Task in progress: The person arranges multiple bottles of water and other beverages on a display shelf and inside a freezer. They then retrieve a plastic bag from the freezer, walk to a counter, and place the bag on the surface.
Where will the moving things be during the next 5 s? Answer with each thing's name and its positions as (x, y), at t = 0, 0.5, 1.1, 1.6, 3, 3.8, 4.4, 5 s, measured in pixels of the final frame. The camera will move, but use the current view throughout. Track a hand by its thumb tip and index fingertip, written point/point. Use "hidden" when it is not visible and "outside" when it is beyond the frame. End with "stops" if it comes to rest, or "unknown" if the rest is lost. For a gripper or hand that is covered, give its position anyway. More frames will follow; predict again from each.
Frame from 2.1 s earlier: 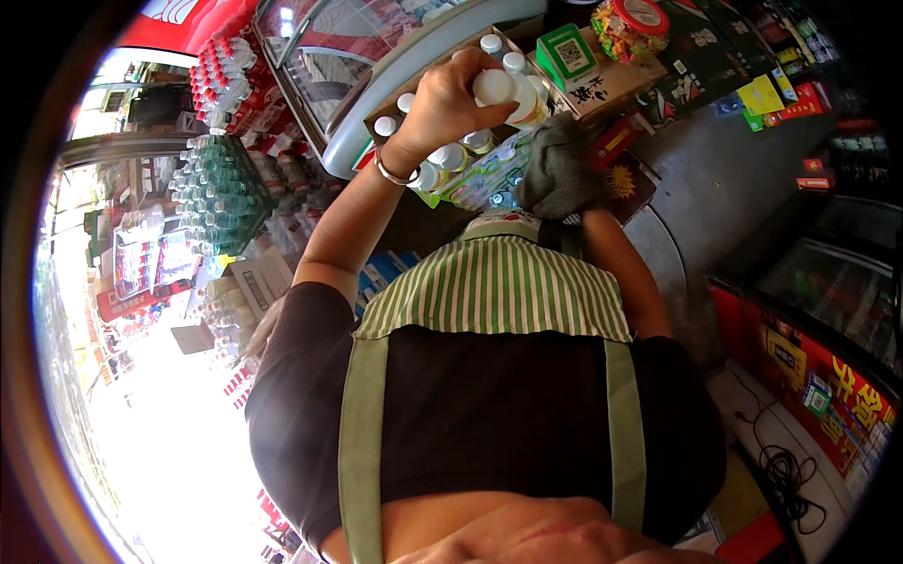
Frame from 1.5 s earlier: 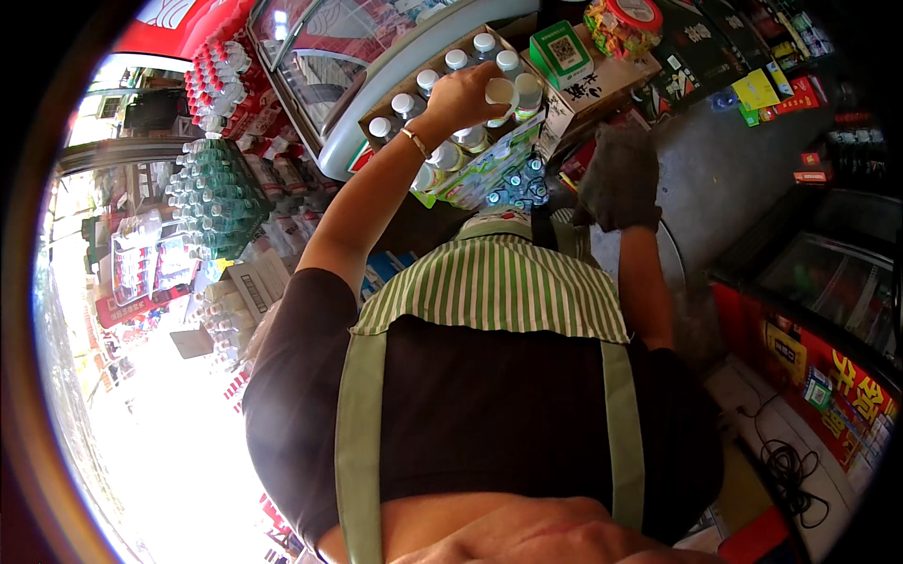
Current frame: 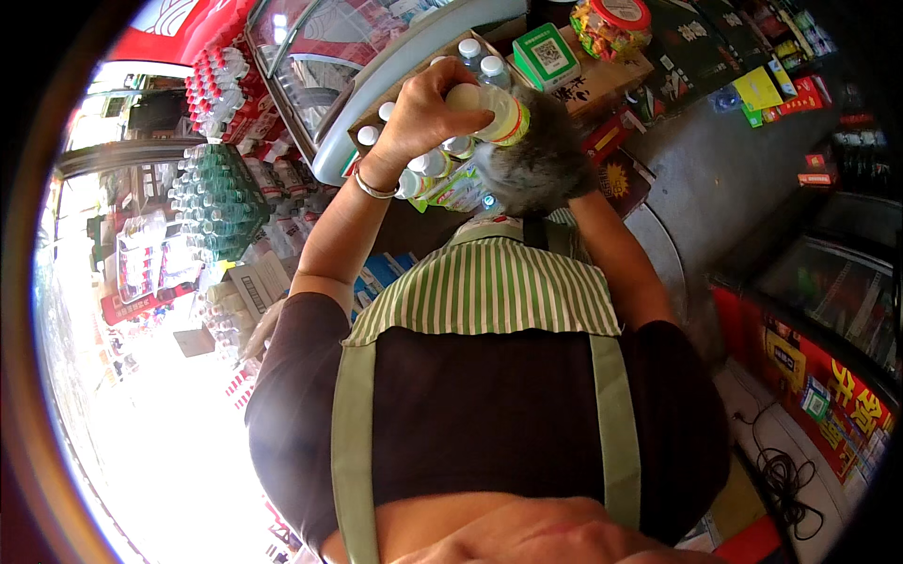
grey cleaning cloth: (536, 158) (577, 177) (620, 227) (634, 220) (535, 165) (607, 206) (643, 182) (557, 95)
white-capped drink bottle: (491, 113) (507, 96) (519, 83) (512, 101) stops
white-capped drink bottle: hidden (465, 92) hidden hidden (392, 132) (446, 85) (436, 72) (436, 72)
white-capped drink bottle: (445, 69) (445, 69) (445, 69) (445, 69) hidden hidden (447, 72) (429, 58)
left hand: (488, 117)/(476, 91) (532, 175)/(541, 141) (526, 89)/(524, 62) (511, 105)/(513, 82) (437, 113)/(415, 80) (460, 78)/(451, 55) (449, 73)/(436, 62) (425, 52)/(403, 41)
right hand: (497, 145)/(509, 112) (544, 153)/(548, 135) (604, 211)/(606, 207) (610, 198)/(618, 189) (495, 130)/(504, 116) (585, 190)/(589, 175) (617, 168)/(617, 160) (542, 107)/(539, 88)

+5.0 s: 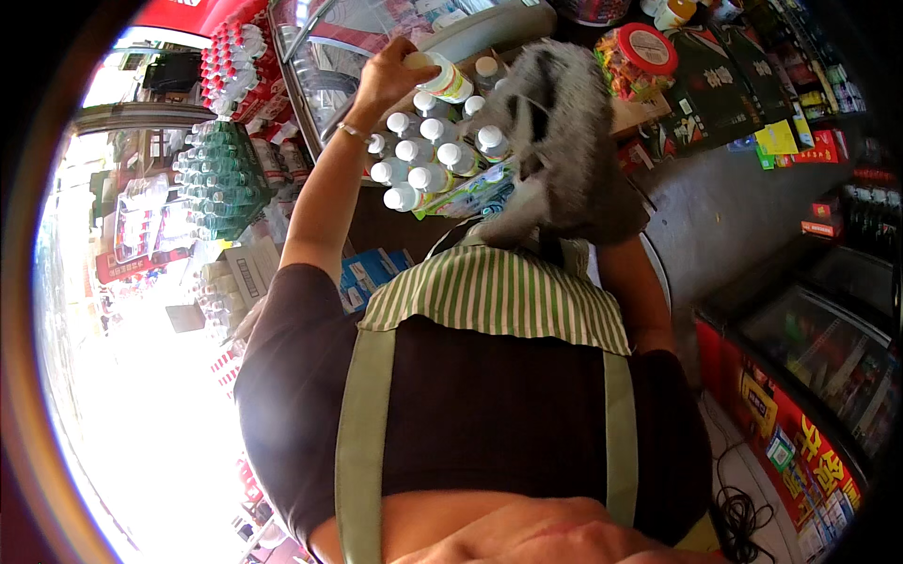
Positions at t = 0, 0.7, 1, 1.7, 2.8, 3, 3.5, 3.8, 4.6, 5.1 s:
grey cleaning cloth: (562, 141) (504, 158) (511, 129) (615, 237) (521, 133) (516, 162) (543, 173) (579, 198) (615, 250) (600, 223)
white-capped drink bottle: (442, 78) (393, 117) (430, 119) (457, 79) hidden hidden (455, 87) stops
white-capped drink bottle: (476, 110) (476, 110) (476, 110) (476, 110) (477, 95) (453, 112) (483, 141) (485, 137) (510, 93) (505, 94)
left hand: (438, 72)/(418, 56) (396, 120)/(379, 90) (448, 116)/(442, 84) (469, 75)/(457, 55) (483, 103)/(485, 74) (450, 117)/(446, 86) (500, 157)/(503, 123) (491, 149)/(493, 113) (513, 97)/(514, 76) (492, 76)/(495, 63)
right hand: (545, 152)/(544, 132) (472, 137)/(466, 118) (492, 106)/(492, 82) (596, 212)/(606, 193) (488, 124)/(499, 96) (472, 130)/(478, 100) (503, 154)/(516, 123) (566, 189)/(576, 169) (606, 226)/(614, 206) (580, 199)/(590, 179)

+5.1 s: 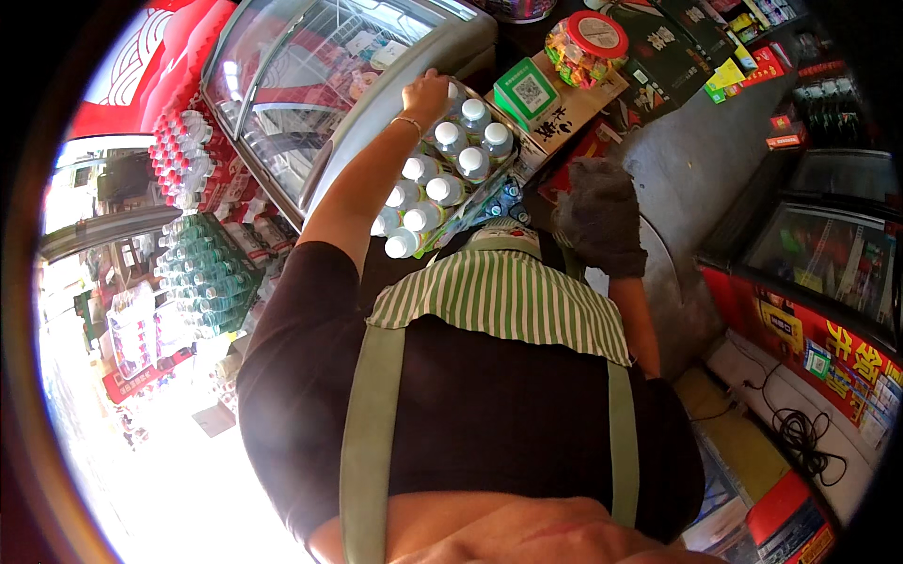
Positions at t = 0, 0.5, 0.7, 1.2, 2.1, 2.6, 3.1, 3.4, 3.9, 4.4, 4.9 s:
grey cleaning cloth: (602, 214) (561, 174) (499, 137) (496, 175) (569, 200) (620, 230) (587, 162) (523, 101) (587, 124) (582, 40) (581, 43)
white-capped drink bottle: (450, 94) (436, 96) (440, 103) (452, 124) (429, 77) (449, 90) (445, 99) stops
left hand: (447, 99)/(445, 86) (441, 105)/(429, 84) (455, 122)/(451, 97) (462, 134)/(443, 108) (434, 63)/(411, 42) (456, 93)/(440, 74) (445, 142)/(431, 111) (417, 200)/(400, 174) (403, 210)/(381, 187) (404, 221)/(378, 200) (412, 270)/(380, 260)
right hand: (577, 198)/(581, 175) (521, 158)/(516, 129) (469, 137)/(462, 104) (463, 167)/(469, 129) (540, 203)/(543, 165) (593, 218)/(601, 186) (557, 160)/(566, 114) (498, 98)/(507, 82) (547, 111)/(557, 95) (557, 50)/(557, 34) (555, 40)/(545, 19)

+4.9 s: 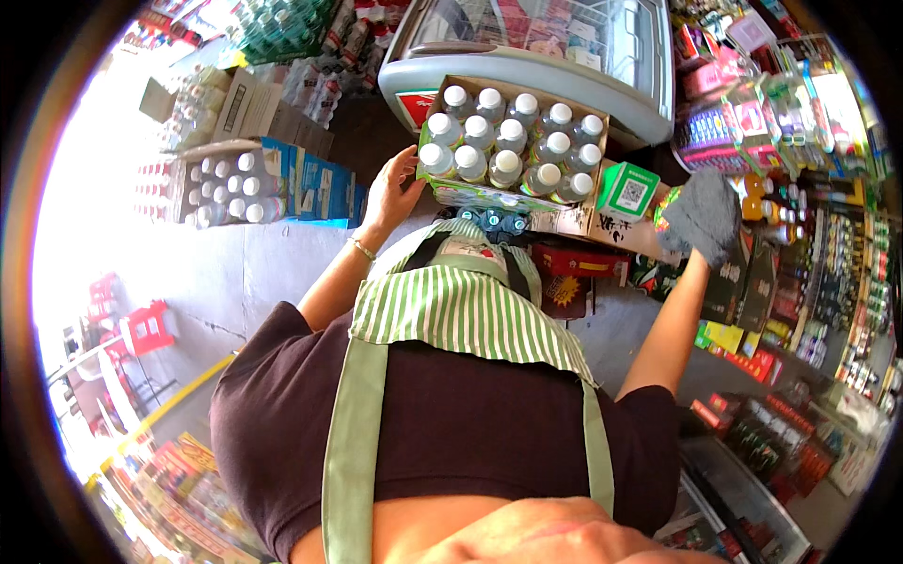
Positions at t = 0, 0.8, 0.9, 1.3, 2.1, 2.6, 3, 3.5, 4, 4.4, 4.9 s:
grey cleaning cloth: (701, 216) (628, 76) (634, 81) (450, 30) (618, 37) (420, 4) outside (636, 2) outside outside (387, 81)
left hand: (422, 181)/(414, 148) (328, 159)/(317, 131) (305, 147)/(296, 122) (283, 133)/(277, 109) (300, 97)/(296, 74) (308, 76)/(306, 52) (312, 70)/(313, 44) (308, 91)/(306, 68) (310, 87)/(308, 62) (310, 82)/(305, 60) (289, 98)/(278, 74)
right hand: (691, 195)/(705, 180) (663, 86)/(672, 89) (649, 73)/(666, 73) (415, 48)/(425, 38) (609, 18)/(626, 29) (398, 45)/(391, 39) outside outside outside outside (386, 91)/(371, 96)

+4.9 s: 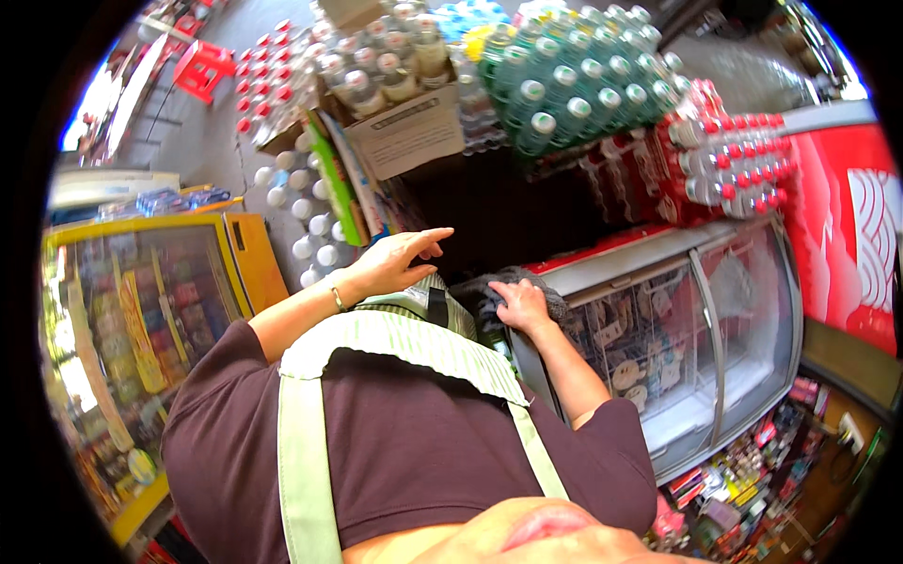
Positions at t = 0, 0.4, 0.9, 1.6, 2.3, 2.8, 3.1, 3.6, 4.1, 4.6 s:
grey cleaning cloth: (516, 296) hidden hidden (186, 342) (136, 422) hidden (124, 257) (155, 205) (183, 168) (253, 50)
left hand: (427, 273)/(449, 231) (309, 280)/(301, 245) (223, 314)/(215, 296) (186, 358)/(180, 350) (123, 440)/(126, 467) unknown
right hand: (503, 306)/(494, 287) (504, 362)/(506, 356) (375, 312)/(385, 306) (196, 300)/(184, 302) (175, 279)/(171, 280) (165, 245)/(162, 246) (162, 177)/(159, 179) (202, 117)/(202, 116) (198, 53)/(198, 51) outside

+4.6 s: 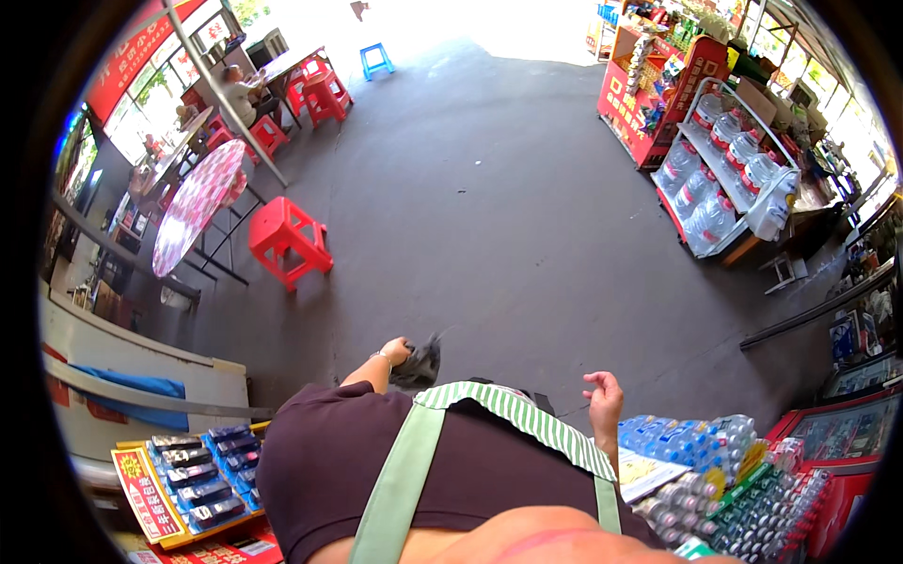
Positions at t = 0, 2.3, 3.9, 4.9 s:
sliding glass freezer lid: hidden (786, 562) outside outside
translucent plastic bag with contents: hidden (807, 542) (749, 563) hidden
right hand: (594, 386)/(588, 378) (815, 522)/(815, 524) outside unknown

